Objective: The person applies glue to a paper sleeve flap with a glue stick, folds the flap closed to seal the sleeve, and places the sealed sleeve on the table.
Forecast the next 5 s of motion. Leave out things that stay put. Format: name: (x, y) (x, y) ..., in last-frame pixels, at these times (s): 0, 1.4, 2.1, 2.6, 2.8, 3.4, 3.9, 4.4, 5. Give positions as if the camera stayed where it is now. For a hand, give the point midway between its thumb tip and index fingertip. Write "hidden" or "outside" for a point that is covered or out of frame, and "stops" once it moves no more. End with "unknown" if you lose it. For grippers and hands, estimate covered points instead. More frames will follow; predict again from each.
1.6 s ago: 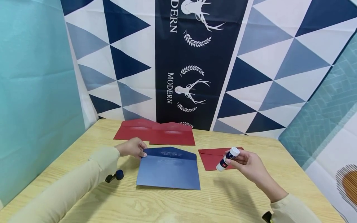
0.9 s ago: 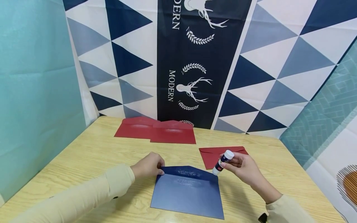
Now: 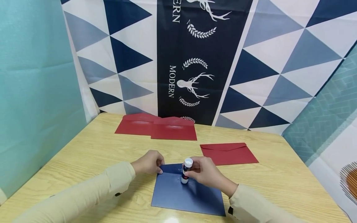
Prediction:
glue stick: (186, 171) (198, 172) (179, 170) (186, 172) (193, 173) (201, 173) (179, 171) (181, 171) (194, 174)
right hand: (190, 172) (201, 174) (183, 173) (188, 174) (195, 176) (204, 176) (183, 173) (184, 173) (197, 176)

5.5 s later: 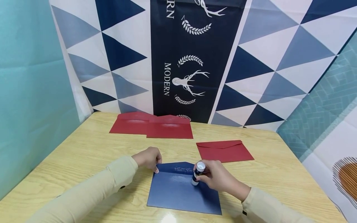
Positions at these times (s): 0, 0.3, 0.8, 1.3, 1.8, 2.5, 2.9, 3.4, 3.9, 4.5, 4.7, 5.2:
blue paper envelope: (184, 190) (184, 189) (184, 190) (184, 189) (183, 189) (179, 183) (179, 183) stops
glue stick: (198, 173) (197, 167) (175, 170) (187, 172) (199, 173) (213, 161) (219, 158) (224, 154) (222, 155) (221, 156) (223, 157) (219, 155)
left hand: (164, 169) (163, 168) (163, 170) (164, 170) (164, 170) (165, 161) (187, 158) (185, 168) (192, 178) (194, 177) (187, 175) (183, 175)
right hand: (201, 176) (200, 170) (179, 172) (190, 175) (203, 175) (216, 161) (223, 158) (227, 155) (226, 156) (226, 156) (226, 157) (223, 155)

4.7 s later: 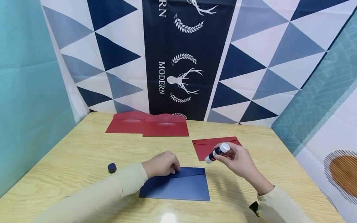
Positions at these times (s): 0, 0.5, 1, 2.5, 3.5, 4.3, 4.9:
left hand: (183, 172) (178, 172) (167, 172) (185, 172) (189, 175) (194, 176) (167, 172)

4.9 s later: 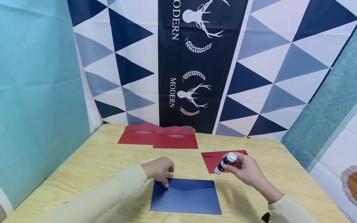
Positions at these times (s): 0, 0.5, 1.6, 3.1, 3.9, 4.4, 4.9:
blue paper envelope: (185, 196) (186, 194) (213, 149) (224, 150) stops
glue stick: (225, 164) (231, 165) (249, 164) (244, 162) (242, 163) (243, 164) (240, 162)
left hand: (177, 181) (164, 185) (199, 147) (170, 149) (168, 156) (163, 146) (162, 137)
right hand: (228, 164) (234, 165) (252, 164) (249, 163) (245, 162) stops

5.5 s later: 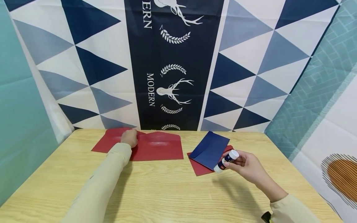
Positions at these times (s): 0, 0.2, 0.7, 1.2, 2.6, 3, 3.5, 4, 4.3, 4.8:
glue stick: (226, 161) (226, 161) (227, 161) (226, 163) (213, 172) (197, 181) (177, 182) (167, 183) stops
red paper envelope: (158, 147) (158, 147) (158, 145) (158, 147) (170, 193) (170, 203) (172, 203) stops
left hand: (142, 139) (142, 139) (141, 136) (140, 137) (148, 176) (147, 182) (151, 181) stops
right hand: (229, 161) (229, 160) (230, 160) (229, 162) (216, 171) (200, 179) (181, 181) (172, 184) stops

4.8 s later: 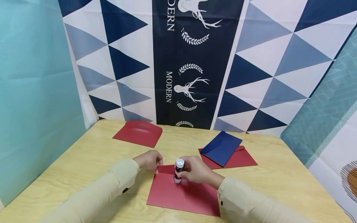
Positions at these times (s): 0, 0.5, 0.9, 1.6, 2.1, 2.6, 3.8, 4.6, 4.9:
glue stick: (178, 171) (181, 172) (188, 173) (193, 169) (177, 170) (188, 172) (178, 170) (192, 172) (195, 168)
right hand: (182, 173) (184, 174) (192, 175) (196, 172) (181, 171) (191, 174) (183, 172) (196, 174) (198, 171)

